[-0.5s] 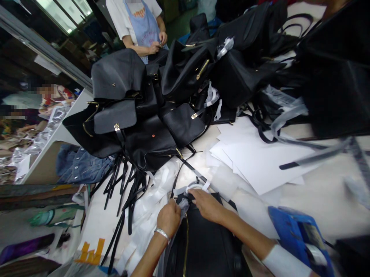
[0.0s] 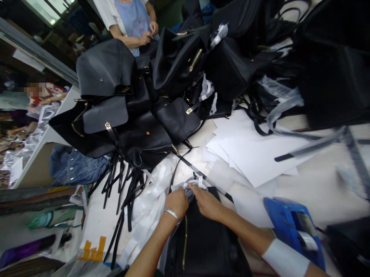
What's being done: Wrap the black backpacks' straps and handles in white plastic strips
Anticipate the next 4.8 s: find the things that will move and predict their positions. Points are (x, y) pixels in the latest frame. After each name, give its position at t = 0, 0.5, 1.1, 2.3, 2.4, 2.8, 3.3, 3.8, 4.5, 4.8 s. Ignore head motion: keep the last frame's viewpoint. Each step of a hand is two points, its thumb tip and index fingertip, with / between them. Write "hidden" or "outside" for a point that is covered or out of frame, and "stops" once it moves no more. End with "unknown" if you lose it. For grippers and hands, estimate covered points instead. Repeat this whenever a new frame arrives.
black backpack with gold zipper: (206, 239) (205, 240) (202, 244) (195, 256) (198, 250) (202, 242) (200, 244) (191, 268) outside outside
long translucent plastic sleeve: (188, 192) (181, 208) (171, 229) (146, 240) (156, 245) (179, 209) (175, 211) (127, 259) stops
small white wrapping sheet: hidden hidden hidden hidden hidden hidden hidden (183, 232) (159, 258) (162, 261)
left hand: (184, 195)/(183, 194) (189, 188)/(188, 188) (166, 248)/(170, 251) (165, 213)/(167, 217) unknown
right hand: (200, 200)/(188, 184) (196, 192)/(190, 191) (195, 195)/(191, 196) (173, 224)/(167, 221) (175, 217)/(171, 215) (204, 202)/(199, 192) unknown

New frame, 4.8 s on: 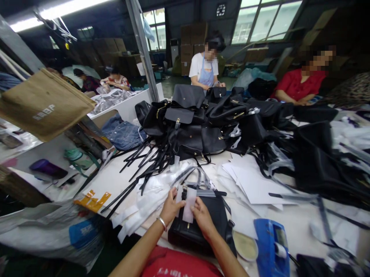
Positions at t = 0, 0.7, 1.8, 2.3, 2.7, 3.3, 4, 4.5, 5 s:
black backpack with gold zipper: (201, 222) (191, 217) (189, 220) (189, 220) (190, 219) (189, 217) (194, 215) (196, 218) (198, 220)
small white wrapping sheet: (188, 203) (182, 200) (184, 201) (184, 200) (186, 199) (186, 196) (189, 196) (197, 200) (196, 205)
left hand: (185, 202)/(181, 191) (183, 200)/(188, 193) (182, 195)/(188, 189) (182, 192)/(189, 186) (186, 193)/(190, 187) (188, 193)/(192, 190) (189, 194)/(192, 196) (192, 207)/(199, 205) (198, 205)/(200, 200)
right hand: (191, 207)/(189, 197) (184, 191)/(186, 185) (190, 189)/(191, 192) (191, 189)/(195, 186) (196, 189)/(197, 185) (191, 190)/(191, 191) (194, 194)/(194, 195) (200, 200)/(199, 202) (202, 201)/(202, 200)

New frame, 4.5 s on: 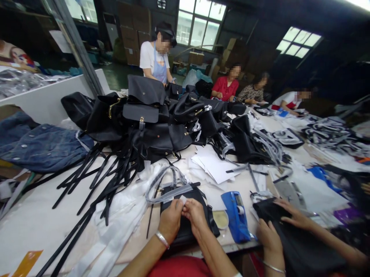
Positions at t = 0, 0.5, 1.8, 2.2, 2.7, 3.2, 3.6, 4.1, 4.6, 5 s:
small white wrapping sheet: (183, 202) (183, 208) (180, 212) (180, 212) (178, 212) (177, 212) (178, 210) (178, 206) (172, 209) (179, 201)
piece of clear tape: hidden hidden hidden hidden (251, 244) (246, 246) (206, 215) (181, 199) hidden hidden
left hand: (179, 211)/(184, 206) (186, 207)/(185, 200) (185, 208)/(183, 206) (184, 208)/(182, 206) (183, 208)/(181, 205) (183, 207)/(181, 206) (183, 206)/(181, 206) (181, 204)/(180, 206) (176, 200)/(180, 202) (180, 200)/(180, 201)
right hand: (186, 201)/(185, 203) (188, 201)/(187, 200) (253, 229)/(251, 233) (248, 229)/(246, 238) (249, 240)/(253, 250) (249, 251)/(250, 258) (211, 217)/(206, 215) (185, 203)/(182, 204) (181, 198)/(180, 197) (183, 196)/(182, 193)

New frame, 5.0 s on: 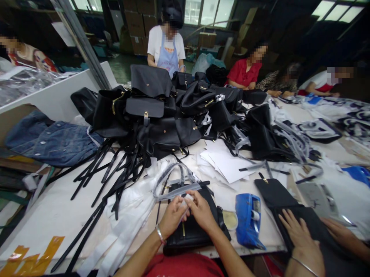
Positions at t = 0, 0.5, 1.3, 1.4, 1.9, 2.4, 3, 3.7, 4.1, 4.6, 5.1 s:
black backpack with gold zipper: (191, 222) (191, 221) (198, 225) (195, 224) (198, 228) (198, 226) (191, 223) (192, 218) (193, 219) (197, 221) (200, 229)
small white wrapping sheet: (185, 203) (179, 212) (177, 211) (176, 209) (180, 212) (178, 211) (181, 211) (181, 208) (176, 209) (180, 209) (181, 212)
piece of clear tape: hidden hidden hidden hidden (262, 241) (262, 253) (194, 223) (184, 211) hidden hidden hidden
left hand: (187, 203)/(187, 203) (177, 208)/(184, 213) (182, 213)/(182, 209) (182, 213)/(182, 208) (185, 216)/(183, 215) (184, 216)/(183, 213) (183, 213)/(183, 215) (183, 211)/(185, 213) (180, 210)/(182, 213) (183, 208)/(180, 215) (205, 217)/(202, 206)
right hand: (190, 198)/(189, 194) (189, 199)/(187, 196) (182, 234)/(186, 212) (210, 236)/(211, 217) (267, 242)/(262, 244) (266, 258)/(263, 262) (201, 224)/(197, 224) (187, 212)/(189, 204) (179, 210)/(181, 205) (215, 204)/(221, 200) (224, 220)/(223, 207)

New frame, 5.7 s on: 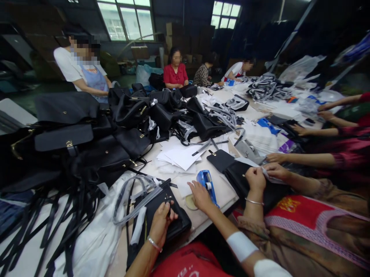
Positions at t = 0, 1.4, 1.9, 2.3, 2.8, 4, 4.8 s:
small white wrapping sheet: (186, 187) (165, 200) (169, 200) (173, 193) (178, 197) (177, 194) (178, 198)
left hand: (170, 203)/(174, 203) (162, 190)/(157, 185) (168, 195)/(171, 190) (171, 190)/(176, 186) (175, 192)/(179, 188) (176, 189)/(180, 188) (179, 189)/(183, 190)
right hand: (195, 195)/(191, 184) (172, 196)/(166, 189) (175, 196)/(173, 193) (178, 194)/(179, 186) (176, 183)/(175, 179) (185, 178)/(177, 180) (178, 186)/(181, 191)

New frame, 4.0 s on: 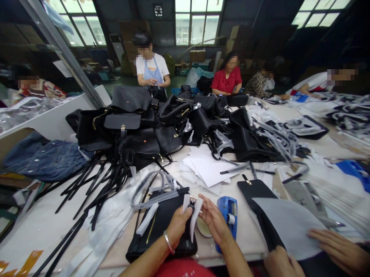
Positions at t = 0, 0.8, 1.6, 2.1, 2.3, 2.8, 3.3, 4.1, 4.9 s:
black backpack with gold zipper: (164, 229) (164, 227) (159, 236) (159, 234) (159, 235) (162, 231) (159, 230) (162, 230) (157, 230)
small white wrapping sheet: (193, 212) (193, 218) (195, 214) (200, 214) (203, 215) (190, 221) (188, 223) stops
piece of clear tape: hidden hidden hidden hidden hidden hidden (231, 242) (231, 256) (192, 216)
left hand: (194, 208)/(198, 209) (197, 211)/(201, 212) (198, 212)/(198, 216) (197, 219)/(203, 216) (198, 226)/(205, 221) (196, 221)/(194, 221) (192, 220)/(192, 224) (193, 219)/(192, 222) (191, 217)/(191, 220)
right hand: (207, 202)/(197, 197) (197, 207)/(198, 212) (201, 209)/(201, 210) (207, 214)/(205, 212) (205, 214)/(204, 211) (200, 222)/(198, 211) (233, 244)/(233, 252) (232, 261)/(233, 270) (197, 218)/(192, 218)

